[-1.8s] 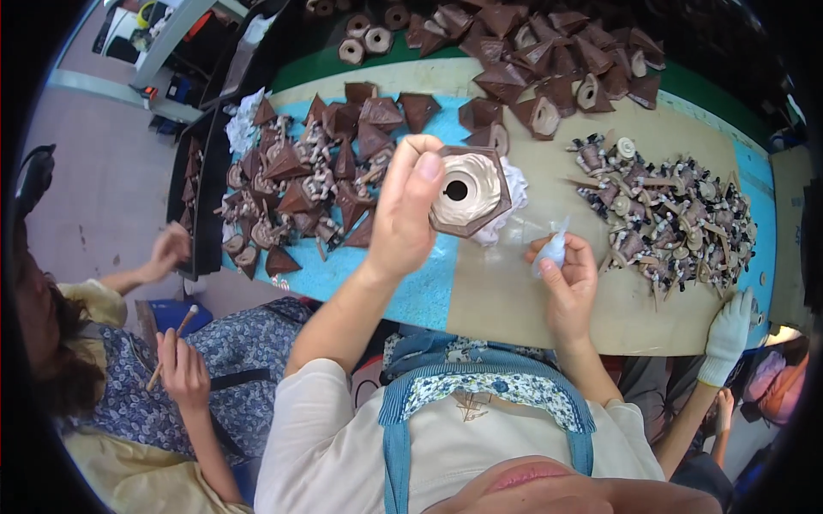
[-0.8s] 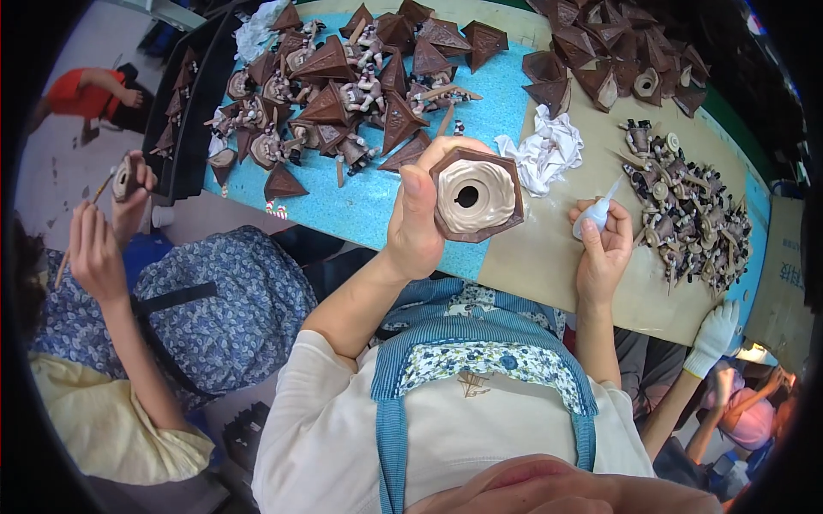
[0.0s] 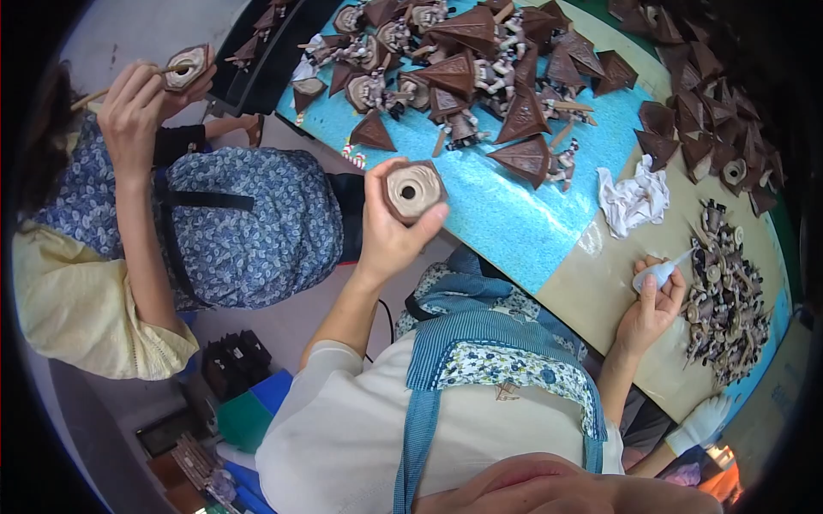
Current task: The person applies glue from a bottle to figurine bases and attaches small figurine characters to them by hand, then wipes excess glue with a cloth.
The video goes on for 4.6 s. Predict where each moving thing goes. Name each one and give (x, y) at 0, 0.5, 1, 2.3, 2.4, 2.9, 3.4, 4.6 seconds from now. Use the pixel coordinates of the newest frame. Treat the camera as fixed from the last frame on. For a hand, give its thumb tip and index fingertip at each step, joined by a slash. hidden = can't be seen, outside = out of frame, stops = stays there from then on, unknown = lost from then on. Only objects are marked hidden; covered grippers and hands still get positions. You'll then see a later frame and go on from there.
small glue bottle: (655, 275) (653, 274) (658, 273) (663, 276) (663, 276) (675, 291) (680, 286) (668, 336)
brown pyramid figurine base: (413, 191) (402, 163) hidden hidden hidden (409, 161) stops
brown pyramid figurine base: hidden hidden hidden (740, 178) (756, 177) (593, 263) (606, 250) (604, 282)
left hand: (443, 210)/(404, 162) (428, 187)/(379, 157) (527, 183)/(514, 132) (752, 165)/(753, 167) (764, 158)/(767, 161) (580, 260)/(603, 245) (586, 276)/(611, 227) (595, 334)/(630, 261)
right hand: (649, 277)/(665, 263) (648, 277)/(665, 263) (640, 279)/(655, 265) (636, 292)/(645, 271) (636, 291)/(645, 270) (647, 301)/(659, 281) (660, 290)/(675, 272) (636, 347)/(668, 329)

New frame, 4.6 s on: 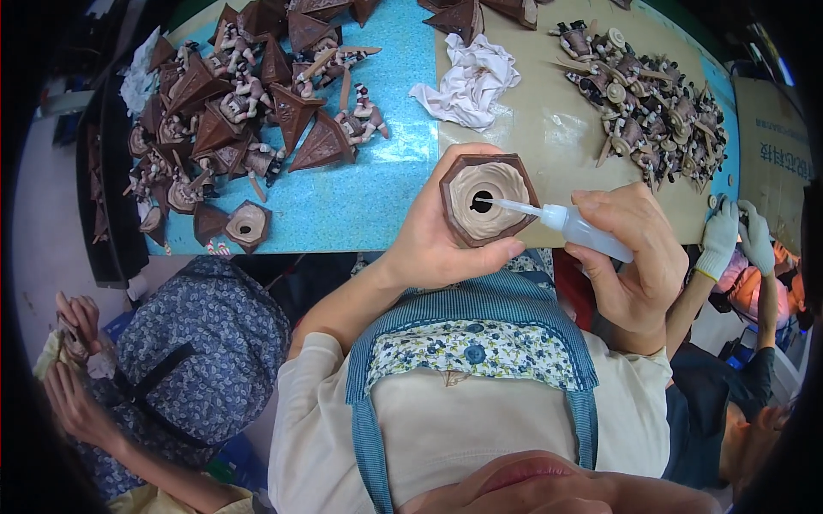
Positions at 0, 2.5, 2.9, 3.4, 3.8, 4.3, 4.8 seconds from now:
small glue bottle: (585, 231) (589, 207) (551, 108) (523, 89) stops
brown pyramid figurine base: (487, 199) (483, 194) (443, 176) (447, 154) (469, 153) (467, 186) (470, 208)
small warrior figurine: hidden hidden hidden (572, 38) (580, 39) (583, 177) (556, 201)
left hand: (517, 256)/(501, 157) (515, 241)/(492, 158) (469, 219)/(422, 130) (490, 190)/(423, 123) (526, 196)/(441, 118) (530, 243)/(474, 133) (526, 239)/(482, 163)
right hand: (570, 243)/(590, 206) (574, 222)/(587, 187) (536, 128)/(543, 90) (586, 49)/(568, 15) (585, 49)/(578, 19) (600, 199)/(569, 152) (553, 219)/(544, 182)

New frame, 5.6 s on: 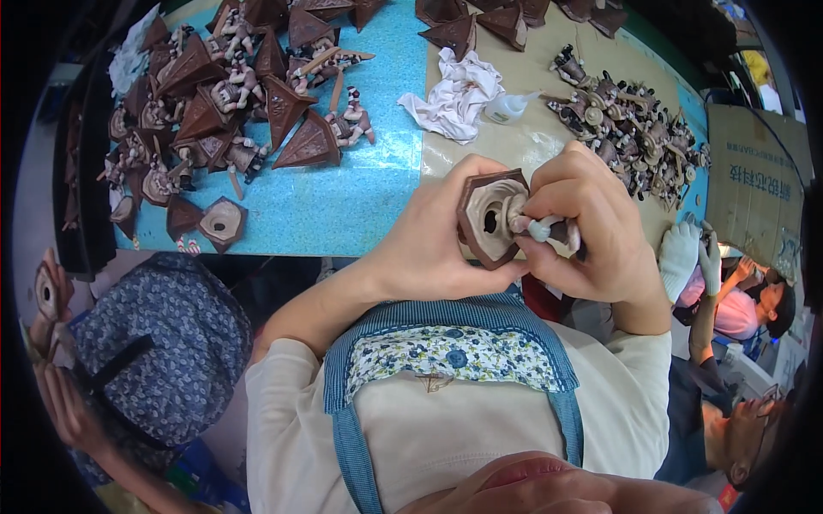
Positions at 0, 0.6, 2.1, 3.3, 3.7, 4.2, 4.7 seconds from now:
small glue bottle: (508, 108) (508, 108) (508, 108) (571, 146) (573, 176) (567, 217) (571, 225)
brown pyramid figurine base: (494, 218) (501, 217) (222, 117) (223, 105) stops
brown pyramid figurine base: (450, 35) (450, 35) (450, 35) (446, 175) (454, 194) (475, 203) (459, 195)
small warrior figurine: (540, 226) (522, 233) (263, 65) hidden hidden hidden hidden
left hand: (518, 271)/(512, 177) (527, 266)/(512, 174) (269, 112)/(210, 54) (436, 179)/(448, 161) (480, 216)/(460, 163) (512, 249)/(483, 167) unknown
right hand: (532, 241)/(540, 213) (528, 248)/(534, 217) (528, 158)/(548, 102) (551, 156)/(558, 119) (561, 193)/(562, 154) (556, 234)/(573, 200) (563, 237)/(577, 208)

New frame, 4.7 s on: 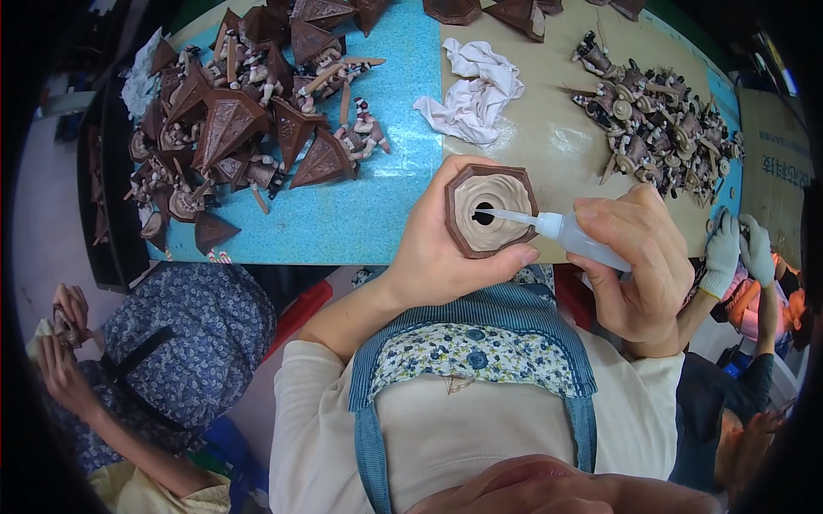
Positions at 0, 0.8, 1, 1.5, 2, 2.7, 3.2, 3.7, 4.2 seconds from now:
small glue bottle: (581, 239) (585, 123) (548, 90) (539, 98) stops
brown pyramid figurine base: (467, 201) (443, 190) (433, 166) (424, 143) (393, 119) (267, 107) (195, 141) (234, 118) (417, 157)
small warrior figurine: (593, 54) (593, 54) (593, 54) (593, 54) (636, 35) (597, 172) (578, 185) (558, 199) (521, 178)
right hand: (578, 248)/(590, 218) (574, 141)/(576, 101) (540, 110)/(545, 75) (595, 59)/(567, 24) (623, 36)/(633, 24) (595, 176)/(598, 148) unknown

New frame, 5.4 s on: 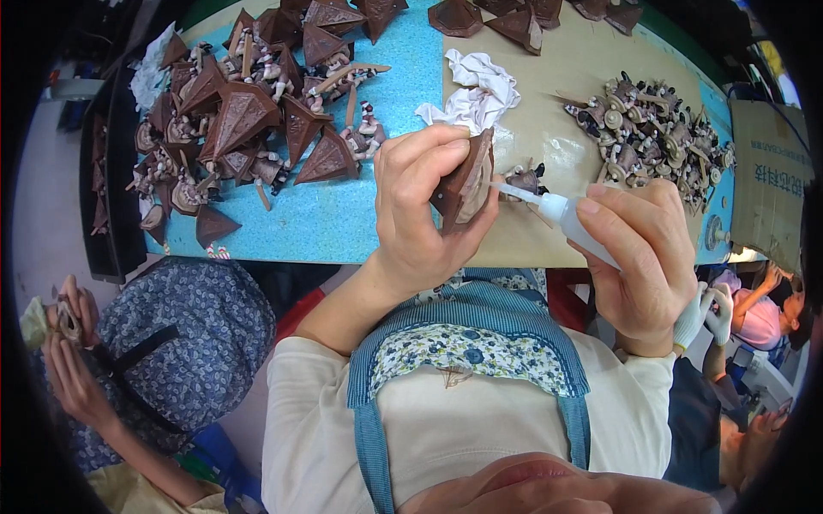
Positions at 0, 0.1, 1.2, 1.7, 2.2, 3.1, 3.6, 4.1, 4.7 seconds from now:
small glue bottle: (579, 225) (579, 232) (547, 116) (547, 116) (547, 116) (547, 116) (547, 116) (547, 116) (580, 127)
brown pyramid figurine base: (464, 180) (462, 179) (413, 201) (453, 201) (473, 203) (482, 228) (476, 244) (438, 179) (389, 103)
brown pyramid figurine base: (381, 15) (381, 15) (381, 15) (381, 15) (381, 15) (381, 15) (381, 15) (381, 15) (491, 139)
small warrior figurine: (523, 181) (523, 181) (506, 185) (523, 192) (493, 207) (510, 228) (506, 234) (423, 85) (423, 85)
left hand: (488, 187)/(460, 146) (486, 188)/(454, 145) (452, 249)/(411, 169) (497, 233)/(449, 162) (514, 234)/(473, 165) (508, 266)/(497, 193) (483, 289)/(520, 212) (404, 71)/(396, 35) (478, 162)/(493, 122)
right hand: (588, 232)/(592, 202) (586, 240)/(591, 207) (514, 195)/(537, 159) (529, 196)/(533, 167) (496, 218)/(492, 201) (516, 240)/(506, 203) (522, 270)/(514, 260) (552, 135)/(575, 93) (568, 130)/(577, 108)

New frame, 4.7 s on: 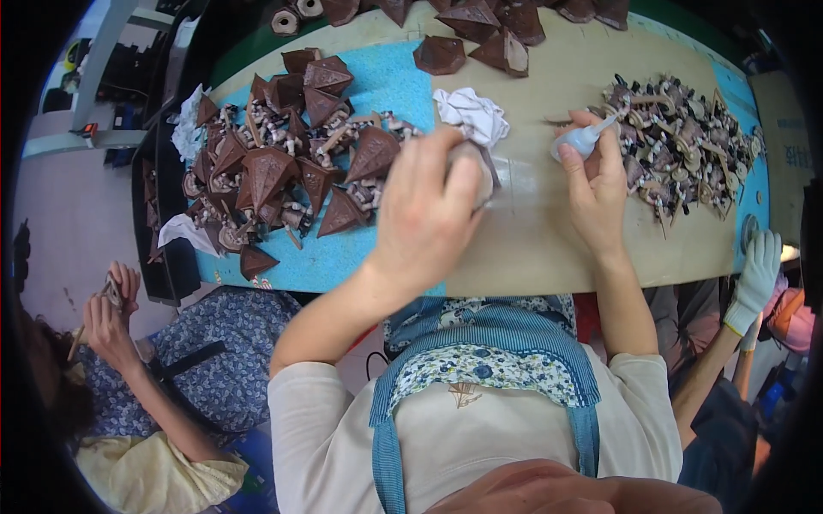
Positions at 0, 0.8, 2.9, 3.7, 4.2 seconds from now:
small glue bottle: (579, 141) (590, 250) (511, 179) stops
brown pyramid figurine base: (471, 173) (487, 239) (436, 199) (475, 239) (499, 248)
small warrior figurine: hidden (581, 130) (581, 130) (574, 253) (542, 278)
left hand: (467, 195)/(466, 158) (521, 289)/(488, 205) (474, 231)/(385, 184) (498, 304)/(468, 211) (516, 313)/(494, 220)
right hand: (562, 147)/(569, 122) (578, 266)/(594, 226) (584, 144)/(585, 110) (615, 264)/(577, 204) (555, 276)/(560, 261)

